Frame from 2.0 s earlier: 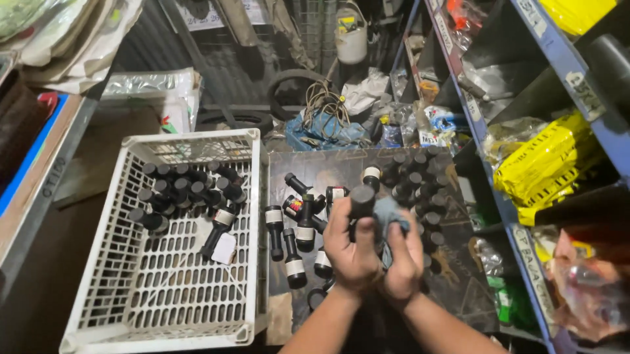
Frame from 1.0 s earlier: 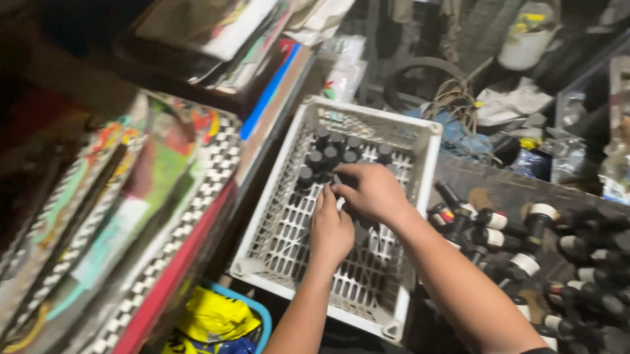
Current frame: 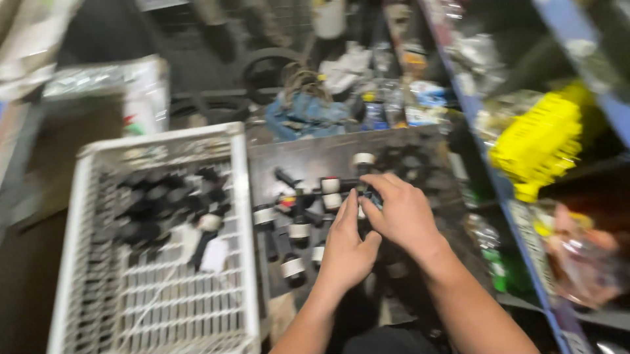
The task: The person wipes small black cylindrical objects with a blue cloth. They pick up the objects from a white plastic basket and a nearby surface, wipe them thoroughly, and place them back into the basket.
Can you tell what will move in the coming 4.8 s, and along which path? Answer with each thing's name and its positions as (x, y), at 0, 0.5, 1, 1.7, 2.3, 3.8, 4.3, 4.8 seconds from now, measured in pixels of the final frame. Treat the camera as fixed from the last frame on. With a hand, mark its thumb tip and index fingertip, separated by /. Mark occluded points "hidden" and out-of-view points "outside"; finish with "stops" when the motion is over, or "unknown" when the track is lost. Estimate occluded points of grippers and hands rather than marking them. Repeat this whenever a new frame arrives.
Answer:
blue cloth: (371, 200) (434, 179) (366, 196) (294, 250) (350, 237) (385, 226) (328, 273) (294, 238)
small black bottle: hidden (429, 195) (339, 198) (268, 209) (335, 227) (355, 216) (299, 209) (258, 234)
left hand: (373, 238)/(354, 193) (446, 218)/(425, 179) (339, 215)/(339, 173) (263, 223)/(271, 190) (321, 237)/(334, 192) (370, 231)/(365, 210) (295, 224)/(293, 207) (276, 247)/(271, 236)
right hand: (366, 204)/(364, 182) (429, 184)/(436, 176) (347, 196)/(351, 182) (293, 266)/(297, 245) (348, 227)/(351, 212) (375, 218)/(381, 197) (326, 269)/(327, 252) (285, 229)/(286, 214)

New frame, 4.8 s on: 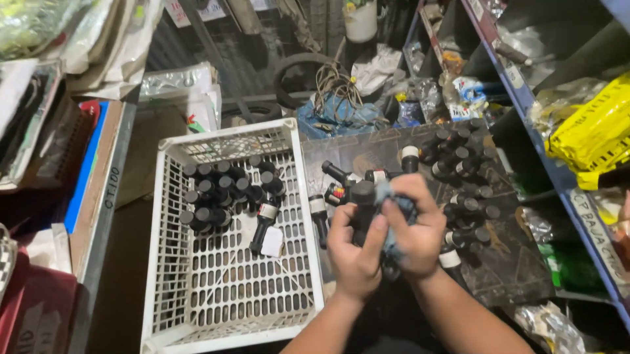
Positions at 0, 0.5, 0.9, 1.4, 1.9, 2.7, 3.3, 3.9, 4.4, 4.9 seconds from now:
blue cloth: (396, 216) (443, 249) (495, 233) (412, 233) (381, 238) (506, 202) (433, 184) (428, 208) (524, 196) (478, 225)
small black bottle: (362, 210) (403, 198) (438, 196) (387, 199) (362, 198) (472, 205) (416, 203) (401, 201) (479, 191) (446, 192)
left hand: (382, 223)/(373, 214) (434, 208)/(408, 195) (475, 210)/(452, 193) (392, 209)/(393, 200) (361, 211)/(367, 206) (526, 190)/(506, 163) (423, 227)/(428, 211) (416, 209)/(407, 176) (516, 202)/(502, 188) (494, 200)/(477, 176)
right hand: (384, 208)/(388, 192) (438, 238)/(440, 214) (491, 224)/(496, 211) (412, 230)/(423, 214) (380, 238)/(387, 224) (502, 228)/(470, 205) (440, 179)/(435, 163) (426, 214)/(430, 189) (519, 208)/(528, 178) (490, 231)/(465, 213)

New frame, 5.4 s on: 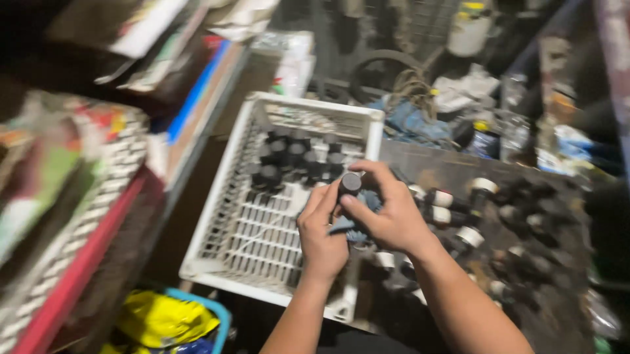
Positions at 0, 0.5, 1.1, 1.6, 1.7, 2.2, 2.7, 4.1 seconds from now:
blue cloth: (356, 218) (297, 215) (450, 231) (558, 269) (555, 265) (537, 231) (503, 215) (483, 209)
small black bottle: (348, 192) (282, 185) (305, 169) stops
small black bottle with label: hidden hidden hidden (547, 278) (543, 273) (480, 229) (471, 235) (463, 186)
left hand: (345, 201)/(347, 179) (283, 218)/(276, 191) (446, 256)/(439, 208) (579, 300)/(574, 260) (573, 301)/(571, 254) (489, 244)/(500, 207) (485, 226)/(503, 198) (482, 206)/(479, 186)
right hand: (339, 206)/(345, 169) (285, 190)/(285, 172) (449, 222)/(450, 197) (563, 280)/(560, 262) (562, 277)/(563, 259) (531, 211)/(546, 199) (512, 217)/(520, 203) (472, 243)/(484, 200)

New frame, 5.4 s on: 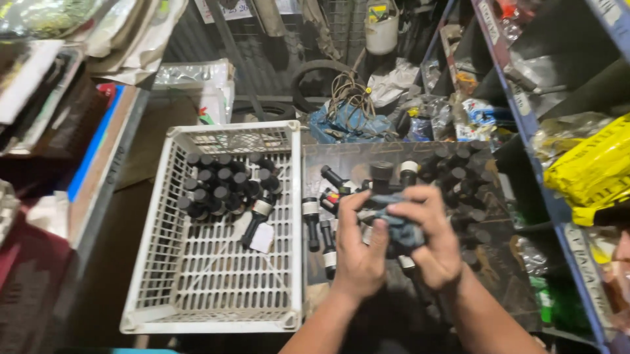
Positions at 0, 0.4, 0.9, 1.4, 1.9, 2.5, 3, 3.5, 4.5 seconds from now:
blue cloth: (396, 218) (369, 234) (449, 214) (442, 207) (359, 224) (414, 194) (467, 215) (407, 229) (472, 207)
small black bottle with label: (380, 195) (359, 193) (437, 212) (429, 210) (344, 181) (395, 195) (434, 198) (382, 189) (454, 196)
left hand: (383, 222)/(370, 194) (345, 213)/(354, 189) (433, 236)/(434, 207) (427, 230)/(424, 204) (328, 200)/(338, 179) (398, 211)/(392, 189) (455, 217)/(425, 186) (384, 210)/(375, 186) (446, 217)/(445, 193)
right hand: (411, 251)/(390, 210) (361, 260)/(370, 225) (443, 230)/(459, 203) (435, 231)/(454, 198) (349, 250)/(358, 215) (408, 220)/(421, 185) (458, 237)/(463, 211) (397, 256)/(403, 228) (462, 220)/(482, 187)

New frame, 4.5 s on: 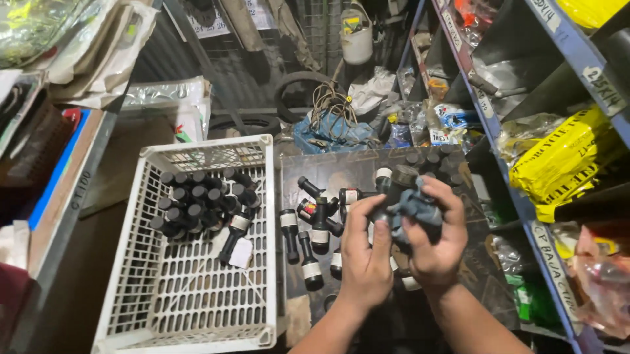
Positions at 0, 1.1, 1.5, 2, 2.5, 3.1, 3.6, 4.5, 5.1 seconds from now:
blue cloth: (414, 210) (345, 247) (391, 232) (387, 214) (345, 222) (403, 219) (405, 190) (332, 234) (439, 226)
small black bottle with label: (392, 202) (313, 199) (359, 196) (361, 191) (331, 193) (394, 191) (390, 196) (313, 187) (422, 202)
left hand: (384, 223)/(385, 199) (308, 223)/(311, 196) (371, 219)/(351, 193) (362, 216)/(355, 192) (313, 216)/(325, 194) (378, 215)/(385, 196) (381, 211)/(385, 197) (295, 205)/(310, 187) (406, 228)/(412, 207)
right hand: (407, 224)/(422, 190) (333, 270)/(338, 237) (387, 261)/(387, 242) (393, 227)/(379, 197) (341, 239)/(344, 209) (399, 235)/(408, 213) (414, 211)/(403, 191) (321, 274)/(337, 222) (423, 247)/(448, 203)

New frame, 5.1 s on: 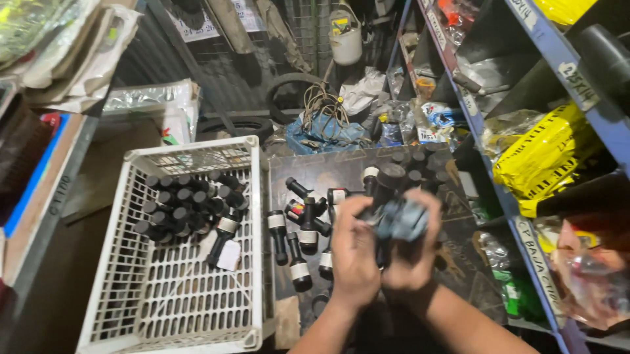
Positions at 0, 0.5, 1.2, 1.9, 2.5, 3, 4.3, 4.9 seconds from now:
blue cloth: (404, 220) (368, 238) (322, 237) (395, 182) (364, 203) (360, 189) (230, 235) (164, 267)
small black bottle with label: (383, 197) (346, 197) (301, 200) (372, 187) (341, 194) (327, 196) (223, 223) (129, 250)
left hand: (365, 223)/(375, 202) (330, 231)/(337, 198) (277, 227)/(296, 201) (369, 198)/(364, 167) (356, 215)/(328, 194) (333, 220)/(321, 192) (227, 256)/(221, 221) (142, 276)/(122, 250)
right hand: (388, 242)/(412, 197) (362, 251)/(365, 239) (310, 264)/(324, 235) (391, 210)/(389, 203) (358, 216)/(365, 197) (358, 216)/(361, 193) (214, 234)/(213, 209) (130, 257)/(133, 240)

